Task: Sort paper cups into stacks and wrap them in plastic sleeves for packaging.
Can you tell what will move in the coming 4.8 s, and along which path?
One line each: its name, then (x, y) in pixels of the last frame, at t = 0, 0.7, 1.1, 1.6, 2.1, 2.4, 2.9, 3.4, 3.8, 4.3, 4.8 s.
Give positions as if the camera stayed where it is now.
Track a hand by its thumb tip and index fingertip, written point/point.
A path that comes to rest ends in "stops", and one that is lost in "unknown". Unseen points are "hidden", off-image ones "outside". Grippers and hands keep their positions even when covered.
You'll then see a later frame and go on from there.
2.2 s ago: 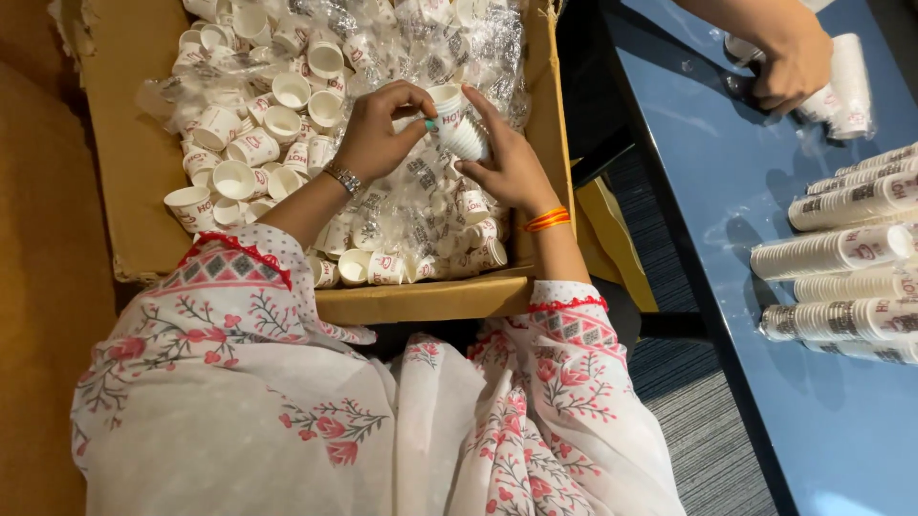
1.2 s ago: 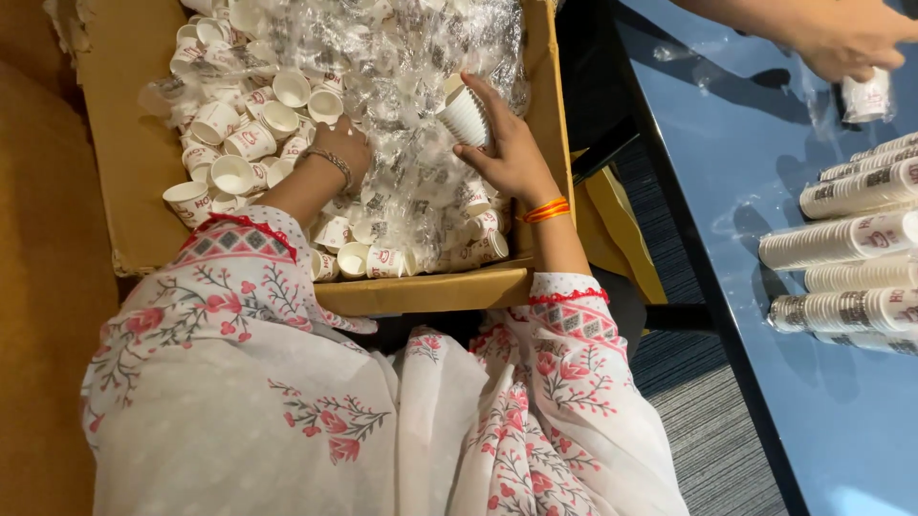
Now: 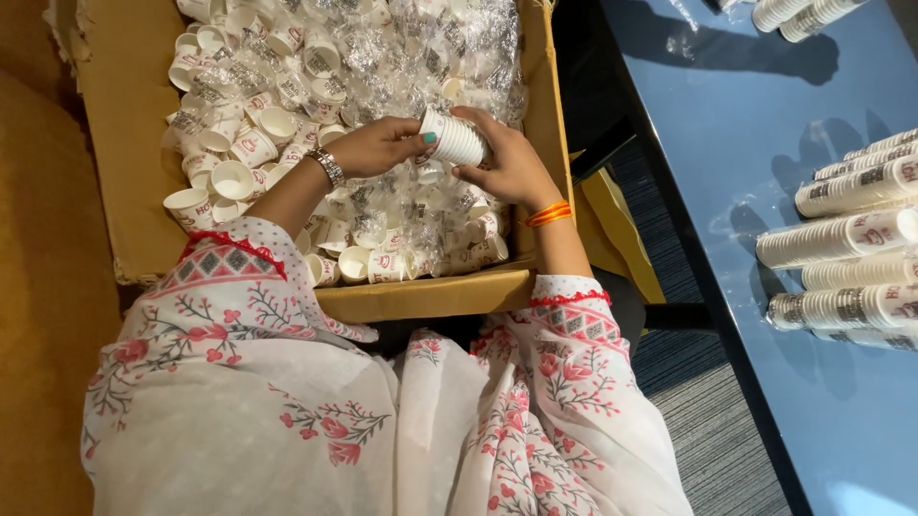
tall stack of white paper cups: (456, 139) (453, 120) (459, 133) (454, 136) (458, 140) (462, 137) (453, 148) (454, 132) (451, 129) (456, 112) (451, 124)
few nested white paper cups: hidden hidden hidden hidden (391, 126) (343, 38) (423, 140) hidden hidden hidden hidden
white paper cup: hidden hidden hidden hidden hidden hidden hidden (384, 60) (429, 100) hidden hidden
left hand: (431, 140)/(436, 146) (418, 110)/(420, 105) (377, 77)/(380, 94) (319, 129)/(313, 107) (370, 117)/(361, 104) (315, 39)/(301, 31) (410, 135)/(396, 130) (395, 79)/(394, 85) (432, 121)/(439, 114) (273, 98)/(260, 98) (287, 117)/(269, 98)
right hand: (456, 173)/(454, 108) (455, 164)/(460, 109) (458, 171)/(460, 115) (458, 173)/(457, 122) (461, 175)/(458, 122) (463, 172)/(463, 120) (460, 186)/(452, 130) (456, 177)/(455, 127) (454, 175)/(457, 125) (455, 159)/(460, 105) (455, 169)/(458, 113)

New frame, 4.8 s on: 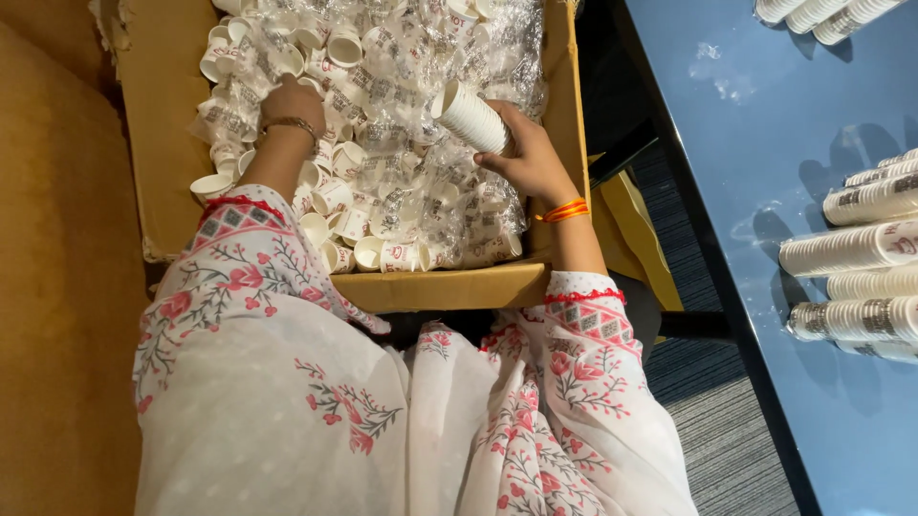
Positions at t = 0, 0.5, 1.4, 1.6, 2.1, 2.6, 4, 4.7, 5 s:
tall stack of white paper cups: (472, 118) (468, 121) (469, 105) (484, 118) (734, 267) (828, 441) (904, 485) stops
clear plastic sleeve: hidden hidden hidden hidden hidden hidden hidden (761, 373) (737, 403)
left hand: (312, 110)/(295, 92) (435, 95)/(437, 94) (421, 73)/(424, 59) (445, 100)/(435, 67) (608, 221)/(614, 239) (717, 382)/(714, 384) (510, 146)/(506, 143) (748, 341)/(744, 330) (722, 337)/(723, 345)
right hand: (475, 163)/(480, 106) (469, 169)/(477, 116) (476, 158)/(485, 102) (480, 156)/(506, 109) (637, 252)/(686, 217) (757, 397)/(798, 412) (566, 290)/(576, 275) outside/(777, 490) (740, 461)/(742, 441)

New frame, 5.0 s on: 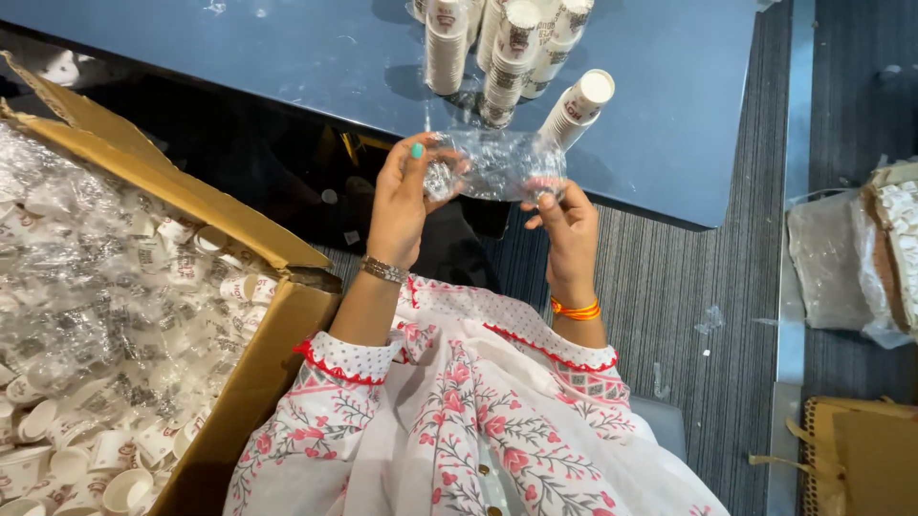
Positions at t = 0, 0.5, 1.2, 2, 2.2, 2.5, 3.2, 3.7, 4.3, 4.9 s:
tall stack of white paper cups: (574, 113) (574, 113) (574, 113) (574, 113) (574, 113) (574, 113) (579, 115) (576, 142) (551, 251) (529, 215)
clear plastic sleeve: (495, 165) (527, 178) (498, 212) (513, 237) (495, 241) (503, 213) (577, 104) (571, 139) (548, 251) (528, 214)
left hand: (419, 146)/(438, 143) (374, 159)/(378, 159) (421, 175)/(417, 210) (457, 198)/(472, 204) (498, 202)/(513, 199) (528, 180)/(535, 177) (537, 104)/(535, 106) (525, 140)/(519, 145) (542, 151)/(548, 155) (534, 133)/(509, 126)
right hand: (542, 196)/(541, 175) (612, 186)/(602, 188) (593, 196)/(583, 207) (614, 200)/(602, 210) (592, 198)/(583, 210) (596, 178)/(586, 189) (589, 109)/(581, 132) (564, 163)/(569, 167) (555, 147)/(567, 175) (528, 172)/(540, 158)

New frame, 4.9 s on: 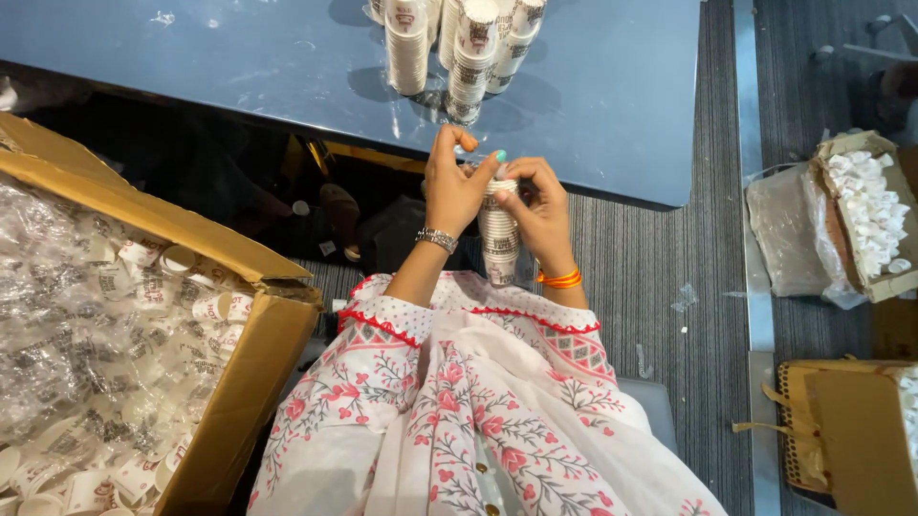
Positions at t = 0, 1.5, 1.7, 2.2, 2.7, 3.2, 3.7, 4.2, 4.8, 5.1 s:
tall stack of white paper cups: (499, 234) (469, 27) stops
clear plastic sleeve: (499, 234) (469, 27) stops
left hand: (499, 155)/(475, 150) (454, 121)/(372, 73) (453, 113)/(376, 68) (414, 219)/(409, 183) (208, 387)/(164, 349) (75, 433)/(36, 421) (101, 385)/(42, 401) (44, 372)/(39, 399) (229, 379)/(209, 366) (223, 389)/(203, 356)
right hand: (496, 193)/(507, 178) (470, 108)/(500, 94) (466, 113)/(494, 87) (359, 202)/(355, 191) outside (175, 378)/(165, 364) (132, 381)/(112, 364) (48, 386)/(13, 330) (159, 368)/(139, 350) (104, 375)/(60, 357)

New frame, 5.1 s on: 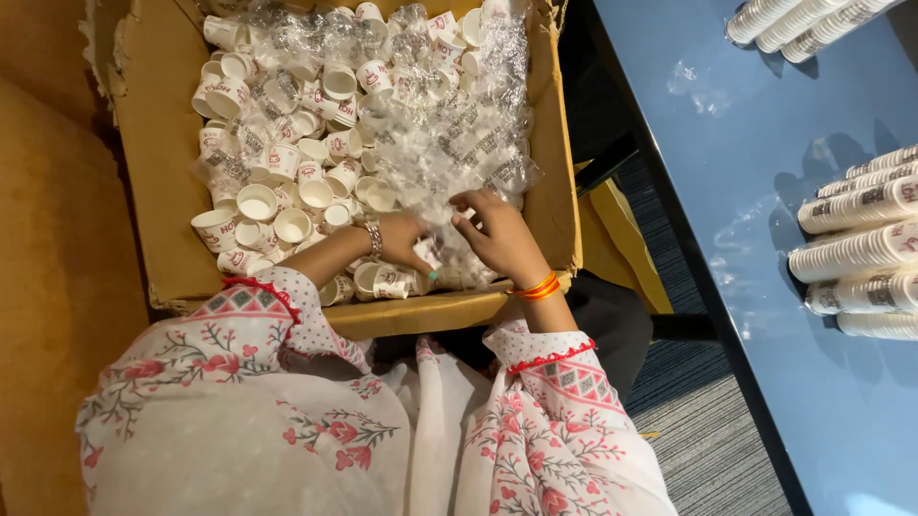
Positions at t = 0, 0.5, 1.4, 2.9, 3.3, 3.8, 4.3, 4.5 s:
short stack of white paper cups: (429, 252) (441, 189) (466, 194) (466, 195) (460, 203) (458, 185) (444, 204) (449, 202)
left hand: (428, 277)/(436, 241) (446, 187)/(443, 175) (377, 216)/(374, 208) (378, 212)/(375, 203) (387, 211)/(372, 189) (421, 206)/(440, 135) (434, 230)/(445, 141) (383, 204)/(382, 188)
right hand: (453, 216)/(454, 181) (447, 227)/(458, 181) (455, 211)/(472, 197) (452, 205)/(473, 163) (447, 214)/(458, 178) (455, 196)/(469, 161) (428, 228)/(438, 181) (434, 219)/(445, 178)

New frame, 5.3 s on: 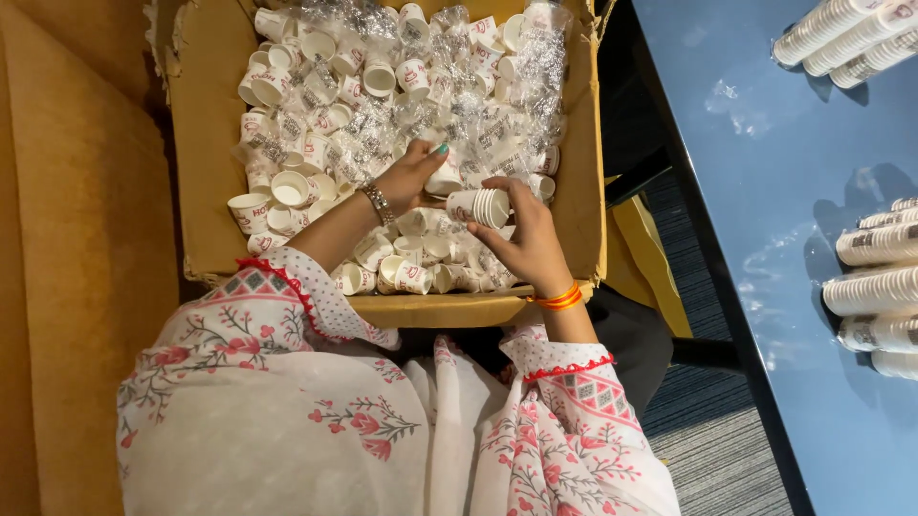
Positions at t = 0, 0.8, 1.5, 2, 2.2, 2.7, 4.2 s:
short stack of white paper cups: (479, 208) (487, 217) (487, 223) (488, 226) (490, 223) (494, 221) (506, 212)
white paper cup: (443, 175) (462, 212) hidden hidden hidden hidden hidden
left hand: (447, 152)/(444, 154) (457, 189)/(448, 204) (368, 179)/(373, 174) (378, 187)/(381, 165) (372, 165)/(372, 156) (373, 178)/(376, 166) (397, 135)/(389, 119)
right hand: (472, 223)/(488, 183) (469, 229)/(484, 190) (468, 240)/(477, 204) (469, 244)/(479, 207) (470, 242)/(480, 206) (475, 237)/(487, 202) (480, 226)/(499, 191)

